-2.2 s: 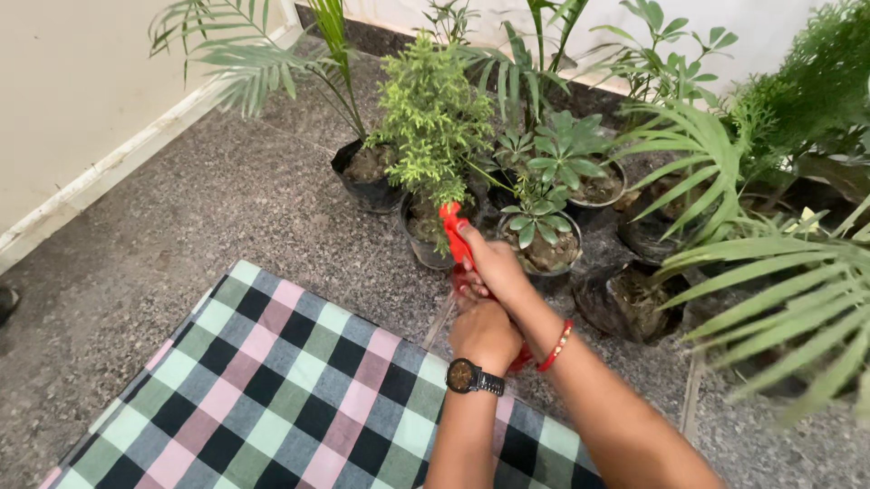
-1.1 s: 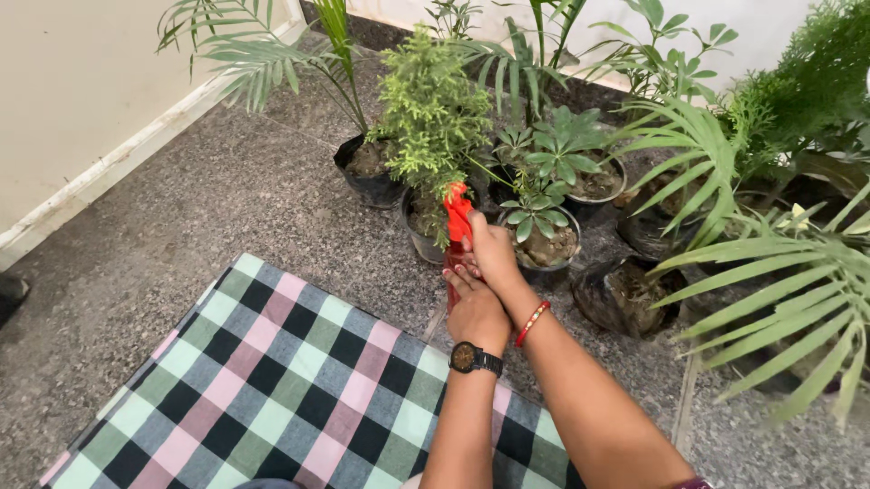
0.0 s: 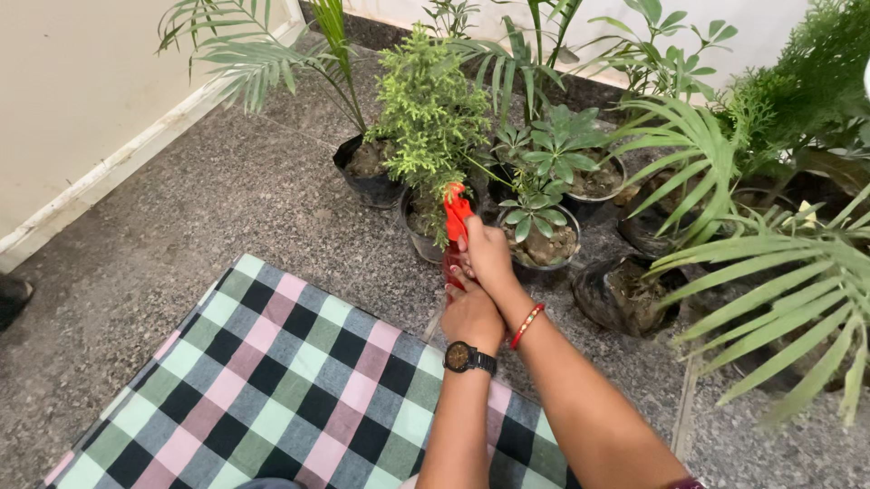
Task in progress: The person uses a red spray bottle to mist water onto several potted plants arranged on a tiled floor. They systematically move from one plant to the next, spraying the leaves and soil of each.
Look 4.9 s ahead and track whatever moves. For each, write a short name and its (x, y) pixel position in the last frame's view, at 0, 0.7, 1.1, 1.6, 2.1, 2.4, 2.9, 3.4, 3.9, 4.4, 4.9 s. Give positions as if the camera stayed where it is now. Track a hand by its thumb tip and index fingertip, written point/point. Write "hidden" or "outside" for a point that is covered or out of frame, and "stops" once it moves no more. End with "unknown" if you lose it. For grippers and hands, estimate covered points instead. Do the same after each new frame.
left hand: (494, 303)/(449, 267) (490, 300)/(451, 265) (488, 297)/(454, 268) (495, 300)/(455, 266) (494, 301)/(456, 273) (490, 301)/(459, 273) (490, 302)/(463, 273) (497, 308)/(462, 276) (489, 305)/(460, 281) (492, 305)/(467, 287) (490, 304)/(465, 287)

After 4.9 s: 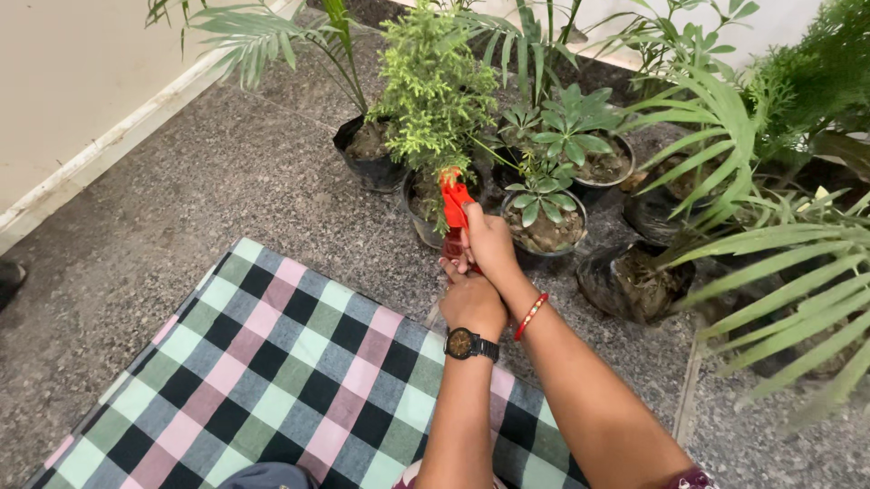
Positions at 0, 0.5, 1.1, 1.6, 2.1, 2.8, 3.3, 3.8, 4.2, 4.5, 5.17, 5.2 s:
red spray bottle: (455, 242) (456, 241) (455, 240) (457, 239) (458, 236) (444, 258) (376, 207) (359, 194) stops
left hand: (491, 291)/(466, 274) (491, 294)/(467, 276) (490, 292)/(464, 274) (490, 287)/(467, 270) (489, 287)/(467, 271) (475, 284)/(468, 284) (376, 251)/(353, 280) (388, 243)/(376, 241) (375, 243)/(374, 241) (365, 252)/(364, 244) (361, 253)/(369, 237) (361, 252)/(369, 237)
right hand: (472, 202)/(467, 243) (473, 199)/(469, 244) (468, 194)/(466, 243) (473, 192)/(470, 242) (479, 196)/(471, 241) (425, 200)/(438, 248) (388, 106)/(367, 131) (361, 122)/(359, 157) (358, 119)/(356, 154) (368, 130)/(363, 154) (361, 129)/(360, 164) (359, 128)/(359, 164)

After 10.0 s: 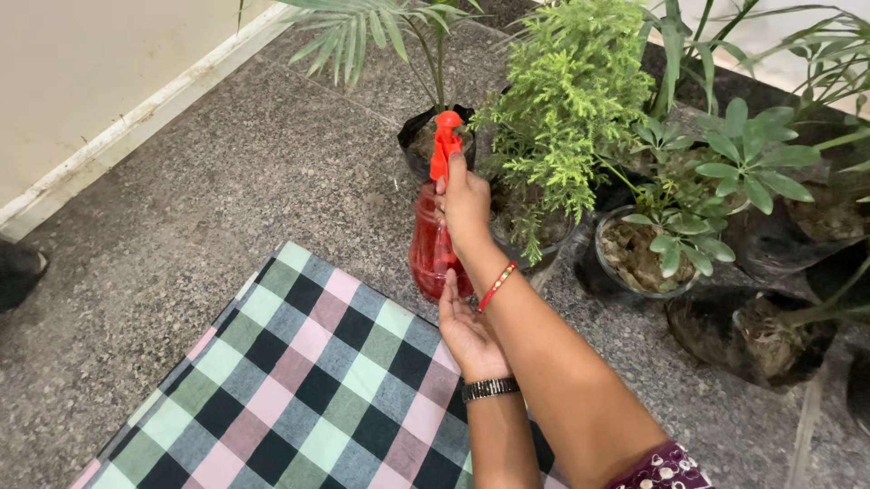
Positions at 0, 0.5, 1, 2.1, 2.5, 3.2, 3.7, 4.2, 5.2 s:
red spray bottle: (435, 225) (436, 230) (439, 233) (718, 210) (623, 152) (608, 150) stops
left hand: (444, 288)/(453, 268) (437, 293)/(446, 272) (433, 298)/(442, 277) (599, 274)/(591, 271) (605, 258)/(554, 241) (613, 253)/(575, 223) (598, 252)/(571, 224) (599, 255)/(572, 226) (586, 253)/(568, 225)
right hand: (458, 152)/(445, 190) (463, 157)/(450, 200) (465, 173)/(452, 214) outside outside/(667, 49) (618, 23)/(600, 63) (605, 34)/(599, 62) (612, 37)/(604, 64) (623, 23)/(602, 61)

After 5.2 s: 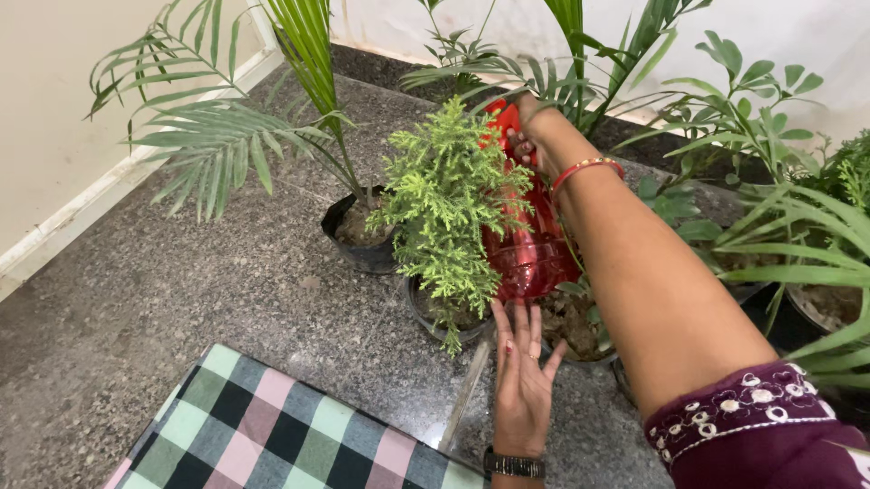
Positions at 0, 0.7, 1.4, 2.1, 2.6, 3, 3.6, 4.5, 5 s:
red spray bottle: (525, 217) (530, 224) (517, 224) (543, 270) stops
potted light-green conifer: (450, 227) (450, 227) (410, 204) (405, 215) stops
left hand: (507, 337)/(494, 300) (476, 340)/(482, 331) (431, 336)/(426, 325) (502, 333)/(454, 309) (515, 342)/(470, 304) (516, 345)/(469, 299) (518, 344)/(470, 298) (520, 344)/(469, 297) (520, 339)/(463, 297)
right hand: (526, 93)/(512, 129) (519, 96)/(504, 126) (541, 109)/(509, 138) (663, 173)/(624, 215) (633, 187)/(611, 211) (626, 185)/(610, 208) (634, 185)/(612, 210) stops

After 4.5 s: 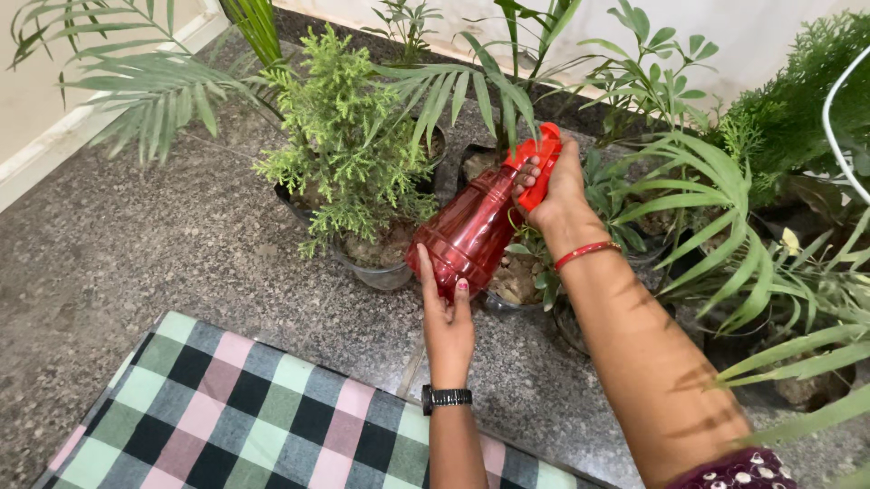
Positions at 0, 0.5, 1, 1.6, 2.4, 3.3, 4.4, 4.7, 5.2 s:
red spray bottle: (480, 219) (480, 218) (482, 220) (464, 247) (584, 348) (559, 300) (551, 283) stops
small potted umbrella plant: (521, 273) (521, 273) (521, 273) (521, 273) (521, 244) (492, 244) (484, 241) stops
left hand: (464, 285)/(417, 244) (464, 280)/(412, 245) (465, 283)/(413, 247) (393, 287)/(419, 292) (504, 285)/(503, 310) (470, 288)/(471, 297) (464, 282)/(460, 296) (463, 282)/(461, 297) (562, 362)/(528, 337)
right hand: (564, 135)/(544, 161) (566, 137)/(547, 161) (563, 140)/(548, 161) (514, 137)/(489, 182) (669, 270)/(636, 313) (625, 222)/(587, 226) (621, 208)/(580, 218) (627, 212)/(582, 218) (620, 208)/(593, 227)

